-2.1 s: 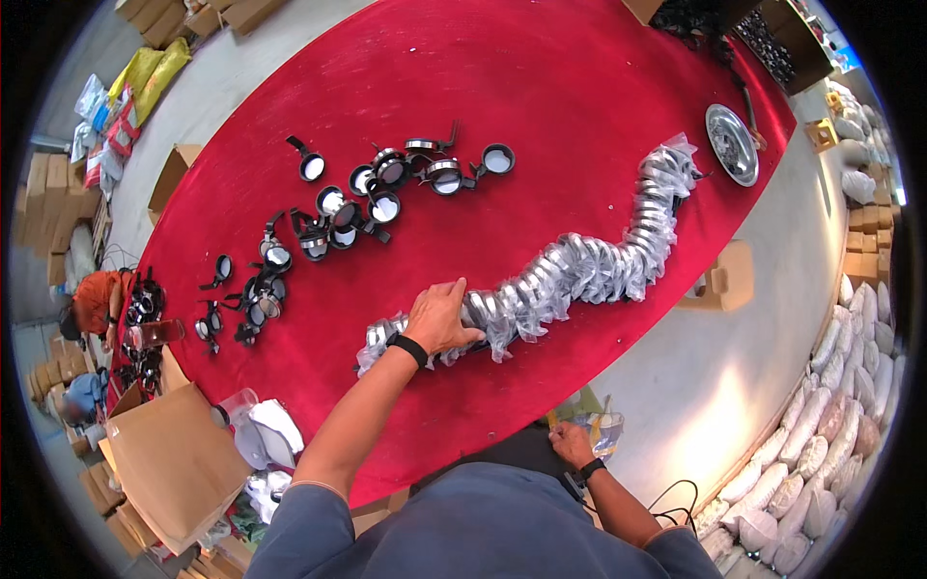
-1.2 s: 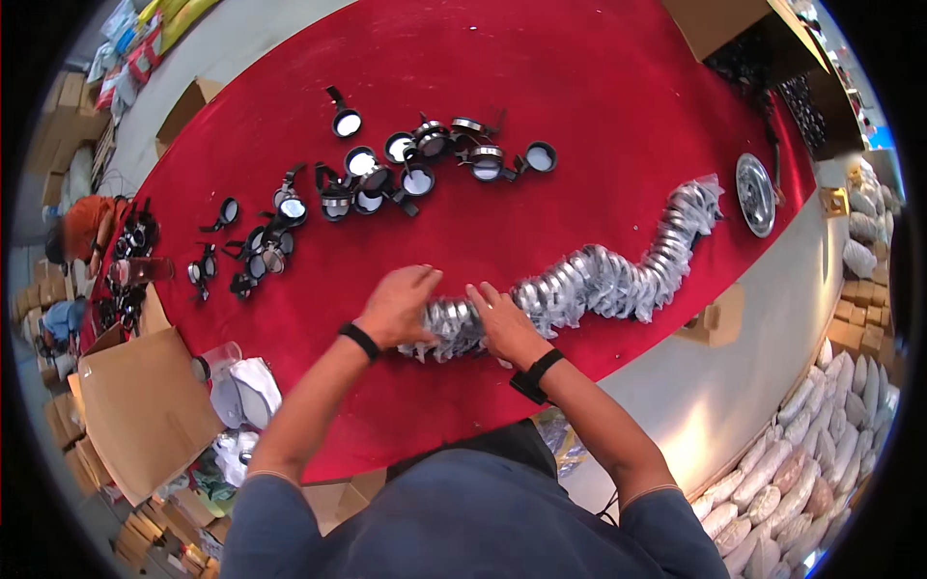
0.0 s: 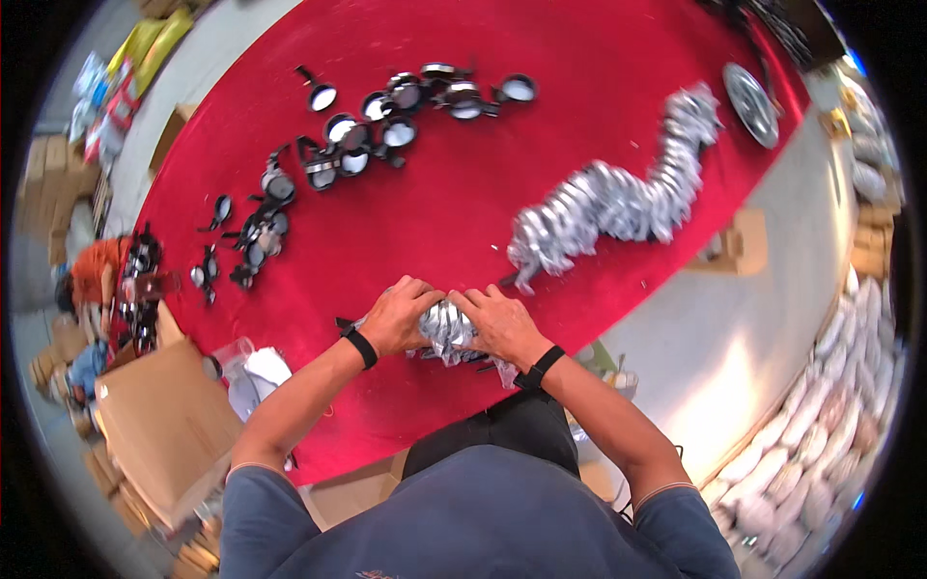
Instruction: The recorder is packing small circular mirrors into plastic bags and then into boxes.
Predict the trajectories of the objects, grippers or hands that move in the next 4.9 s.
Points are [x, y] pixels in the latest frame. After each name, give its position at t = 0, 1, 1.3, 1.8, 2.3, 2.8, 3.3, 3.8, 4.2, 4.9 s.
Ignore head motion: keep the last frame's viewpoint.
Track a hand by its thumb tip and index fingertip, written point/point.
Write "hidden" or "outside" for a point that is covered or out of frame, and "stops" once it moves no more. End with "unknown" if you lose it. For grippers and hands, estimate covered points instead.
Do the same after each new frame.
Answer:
bunch of bagged round mirrors: [446, 329] [547, 521] [545, 552] outside [566, 542] [563, 518] [567, 519] [571, 526] [559, 527] hidden
left hand: [431, 335]/[442, 295] [540, 509]/[567, 516] [541, 539]/[556, 547] [552, 571]/outside [574, 536]/[567, 547] [571, 512]/[564, 520] [574, 508]/[565, 516] [584, 510]/[576, 521] [585, 493]/[584, 488] [487, 526]/[483, 525]
right hand: [460, 343]/[454, 293] [527, 522]/[563, 517] [525, 546]/[553, 548] [534, 573]/outside [560, 540]/[562, 546] [559, 515]/[558, 521] [564, 512]/[561, 519] [548, 525]/[550, 532] [509, 523]/[502, 521] [525, 455]/[522, 446]

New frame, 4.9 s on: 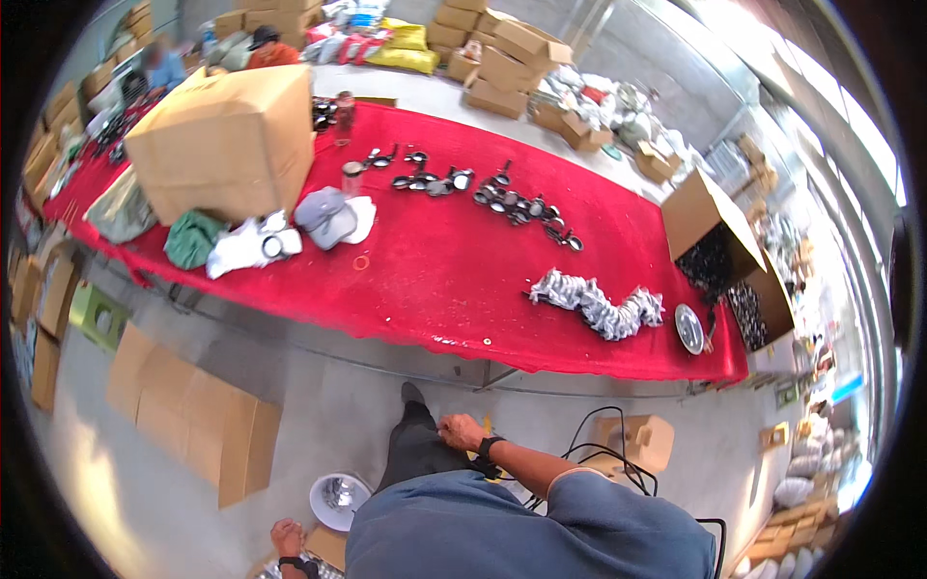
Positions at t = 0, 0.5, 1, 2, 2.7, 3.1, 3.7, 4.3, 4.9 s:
small bunch of bagged round mirrors: [547, 288] [547, 288] [547, 288] [544, 306] [523, 305] [480, 310] [362, 372] [330, 511] outside
left hand: [297, 523]/[292, 521] [363, 369]/[354, 354] [502, 299]/[499, 271] [552, 306]/[547, 292] [520, 312]/[520, 287] [475, 322]/[474, 292] [367, 388]/[343, 354] [348, 512]/[320, 519] outside
right hand: [438, 433]/[438, 429] [505, 399]/[504, 398] [527, 406]/[526, 406] [547, 417]/[546, 419] [529, 317]/[527, 289] [490, 323]/[482, 286] [379, 376]/[347, 344] [343, 505]/[311, 520] outside

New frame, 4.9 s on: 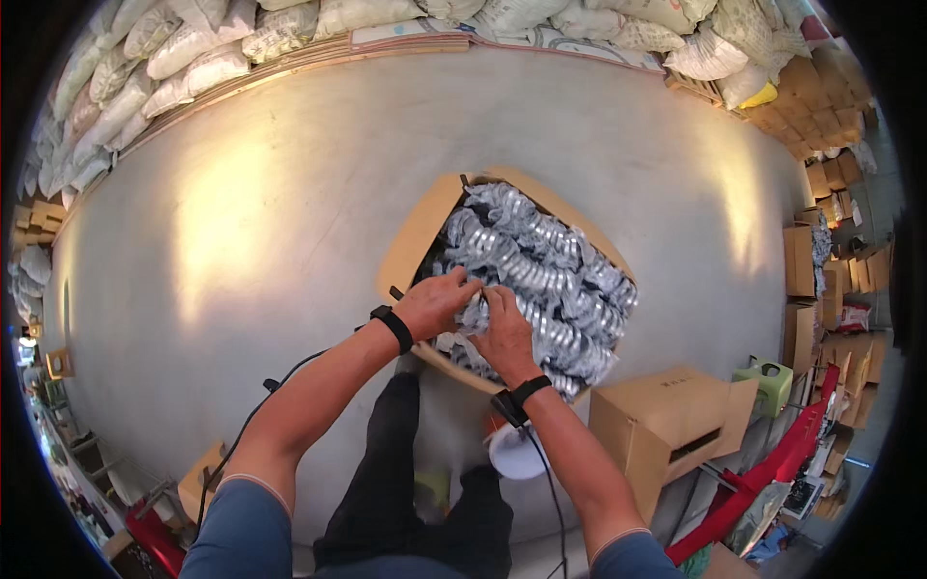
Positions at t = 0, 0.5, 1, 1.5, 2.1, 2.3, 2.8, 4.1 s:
small bunch of bagged round mirrors: [475, 311] [459, 271] [442, 272] [452, 274] [452, 274] hidden hidden hidden
left hand: [454, 324]/[479, 287] [443, 279]/[459, 253] [435, 280]/[445, 259] [431, 289]/[438, 258] [416, 469]/[417, 448] [504, 464]/[500, 463] [572, 529]/[575, 526] outside
right hand: [469, 333]/[486, 293] [455, 290]/[469, 263] [448, 288]/[457, 263] [459, 383]/[463, 365] outside outside [386, 560]/[380, 552] [348, 563]/[347, 555]

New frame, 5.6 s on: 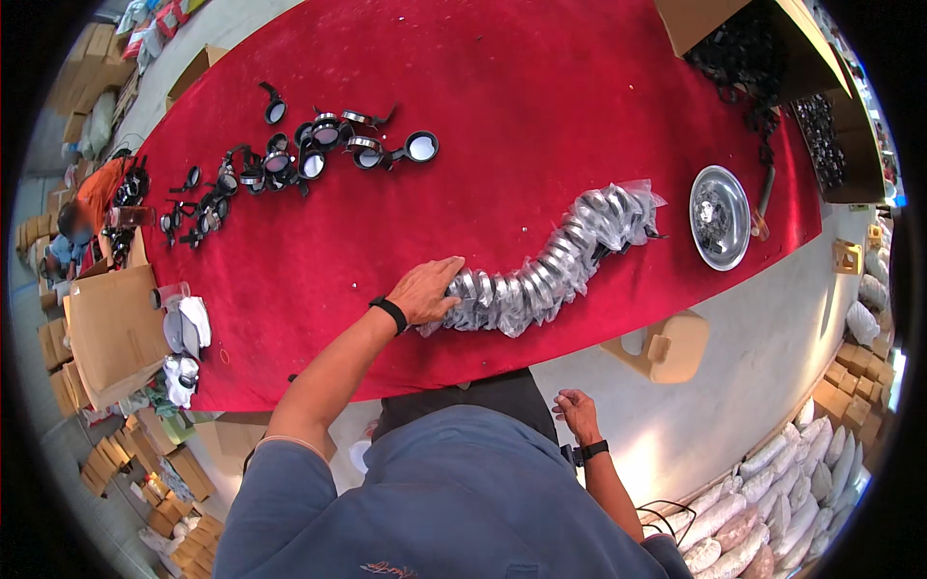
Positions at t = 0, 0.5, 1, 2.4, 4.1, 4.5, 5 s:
bunch of bagged round mirrors: [478, 300] [469, 301] [463, 302] [460, 308] [453, 311] [465, 314] [468, 309]
left hand: [456, 301]/[459, 260] [485, 304]/[486, 260] [511, 317]/[503, 270] [423, 312]/[429, 256] [437, 300]/[416, 267] [458, 304]/[455, 264] [476, 322]/[477, 278]
right hand: [558, 398]/[558, 394] [558, 400]/[558, 396] [558, 400]/[558, 397] [513, 321]/[495, 276] [496, 321]/[478, 281] [494, 321]/[481, 275] [494, 323]/[488, 270]

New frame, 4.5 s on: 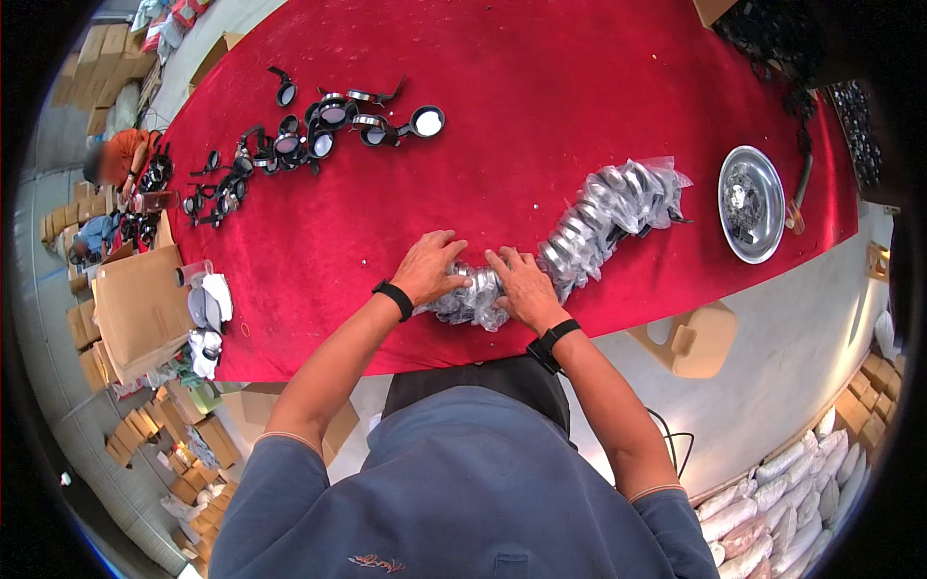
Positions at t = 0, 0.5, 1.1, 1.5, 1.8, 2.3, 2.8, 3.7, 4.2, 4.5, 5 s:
bunch of bagged round mirrors: [469, 294] [472, 289] [466, 291] [456, 289] [456, 293] [439, 323] [398, 345] [304, 454] [323, 488] [355, 510] [394, 498]
left hand: [466, 282]/[465, 241] [484, 302]/[486, 257] [464, 310]/[469, 263] [449, 305]/[447, 244] [448, 311]/[453, 256] [445, 329]/[446, 287] [405, 347]/[393, 314] [319, 442]/[304, 441] [336, 476]/[330, 483] [364, 499]/[360, 507] [402, 487]/[399, 492]
right hand: [504, 302]/[490, 253] [503, 304]/[498, 249] [482, 310]/[480, 262] [484, 304]/[476, 253] [485, 306]/[475, 257] [472, 327]/[451, 289] [430, 341]/[404, 314] [312, 430]/[303, 435] [324, 466]/[325, 477] [352, 489]/[356, 500] [391, 479]/[394, 487]

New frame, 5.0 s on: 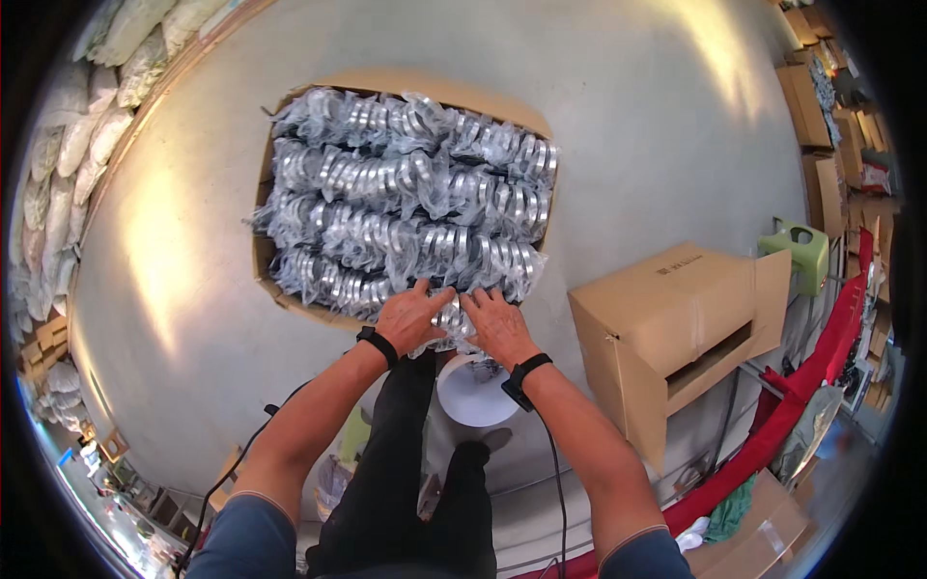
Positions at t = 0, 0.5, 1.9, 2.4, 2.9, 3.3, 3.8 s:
bunch of bagged round mirrors: [455, 320] [452, 309] [475, 370] hidden hidden hidden hidden
left hand: [441, 335]/[451, 293] [434, 329]/[448, 284] [403, 476]/[392, 468] [543, 473]/[542, 468] [536, 578]/[539, 573] outside outside
right hand: [472, 339]/[467, 301] [468, 335]/[459, 293] [514, 567]/[523, 560] outside outside outside outside

